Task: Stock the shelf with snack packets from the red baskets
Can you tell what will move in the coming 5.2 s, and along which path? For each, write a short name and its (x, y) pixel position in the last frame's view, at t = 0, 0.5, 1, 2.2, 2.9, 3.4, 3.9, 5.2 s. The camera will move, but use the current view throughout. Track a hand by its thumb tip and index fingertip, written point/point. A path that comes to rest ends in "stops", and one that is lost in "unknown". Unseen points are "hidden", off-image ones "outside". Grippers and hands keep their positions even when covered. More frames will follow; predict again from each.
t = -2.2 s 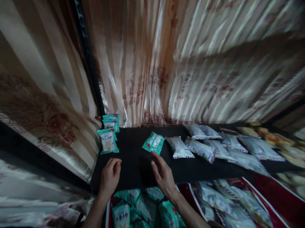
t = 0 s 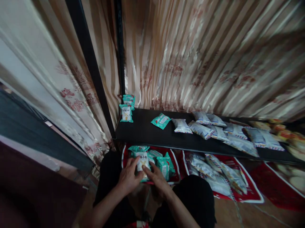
teal and white snack packet: (142, 163) (145, 161) (143, 141) (127, 120) (126, 118) (125, 119) stops
right hand: (145, 165)/(145, 160) (146, 161)/(146, 155) (142, 143)/(144, 139) (125, 123)/(127, 118) (128, 116)/(129, 115) (128, 117)/(130, 116) (131, 119)/(131, 119) (158, 167)/(156, 164)

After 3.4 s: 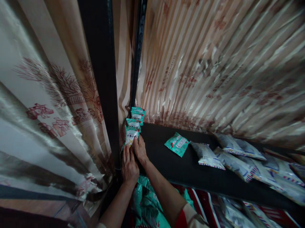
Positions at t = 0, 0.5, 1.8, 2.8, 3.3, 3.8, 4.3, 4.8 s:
teal and white snack packet: hidden hidden (161, 211) (164, 227) (158, 220) (160, 222) (149, 181) (134, 152)
left hand: (133, 159)/(133, 148) (132, 161)/(133, 148) (143, 208)/(143, 195) outside outside/(152, 214) outside/(153, 210) unknown
right hand: (136, 137)/(137, 134) (141, 142)/(139, 140) outside/(181, 227) outside outside outside/(172, 220) (153, 195)/(149, 183) (136, 159)/(136, 152)

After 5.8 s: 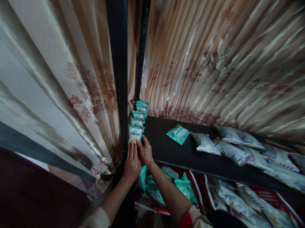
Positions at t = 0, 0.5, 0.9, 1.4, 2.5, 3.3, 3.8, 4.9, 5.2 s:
teal and white snack packet: hidden hidden hidden hidden (162, 186) (160, 197) (160, 189) (168, 169) (170, 189)
left hand: (136, 157)/(136, 144) (136, 158)/(136, 143) (137, 156)/(137, 142) (137, 155)/(137, 142) (153, 210)/(158, 193) (157, 201)/(150, 181) (159, 189)/(152, 178) (174, 172)/(169, 165) (178, 188)/(178, 182)
right hand: (138, 140)/(141, 134) (138, 142)/(140, 136) (140, 139)/(144, 132) (140, 138)/(144, 133) (164, 201)/(157, 196) (176, 193)/(172, 188) (170, 196)/(165, 185) (182, 179)/(176, 168) (181, 186)/(173, 170)

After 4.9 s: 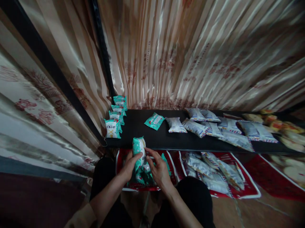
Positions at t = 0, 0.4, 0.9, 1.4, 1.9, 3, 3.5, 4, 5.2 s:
teal and white snack packet: (139, 151) (140, 166) (147, 139) (146, 110) (135, 102) (130, 102) stops
teal and white snack packet: (154, 121) (154, 121) (154, 121) (154, 121) (154, 121) (154, 121) (154, 121) (154, 121) (142, 120)
left hand: (142, 152)/(141, 148) (146, 164)/(148, 159) (137, 124)/(144, 130) (142, 116)/(140, 111) (138, 113)/(137, 111) (133, 113)/(132, 111) unknown
right hand: (147, 156)/(144, 149) (148, 162)/(140, 151) (151, 141)/(151, 135) (148, 112)/(149, 113) (137, 105)/(139, 106) (132, 106)/(133, 103) (131, 106)/(134, 102) (141, 111)/(143, 107) (148, 124)/(147, 119)

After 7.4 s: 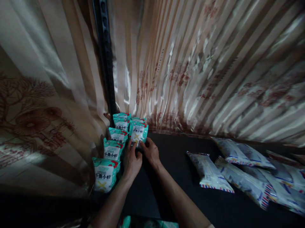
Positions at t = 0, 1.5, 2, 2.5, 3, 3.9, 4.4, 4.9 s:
teal and white snack packet: hidden hidden hidden outside outside outside outside (155, 183)
left hand: (137, 152)/(137, 143) (157, 193)/(167, 190) outside outside outside outside outside (142, 207)/(137, 187)
right hand: (141, 141)/(141, 140) outside/(163, 227) outside outside outside outside outside (159, 190)/(156, 181)

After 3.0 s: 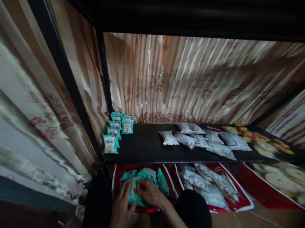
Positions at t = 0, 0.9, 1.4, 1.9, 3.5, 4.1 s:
teal and white snack packet: (134, 192) (144, 169) (145, 157) (136, 138) (126, 125) (127, 128)
left hand: (131, 203)/(132, 183) (139, 176)/(143, 175) (138, 166)/(136, 164) (131, 151)/(129, 145) (128, 140)/(127, 132) (127, 141)/(128, 134)
right hand: (137, 189)/(138, 193) (144, 180)/(143, 173) (145, 167)/(146, 160) (138, 140)/(138, 141) (128, 129)/(130, 127) (135, 134)/(137, 132)

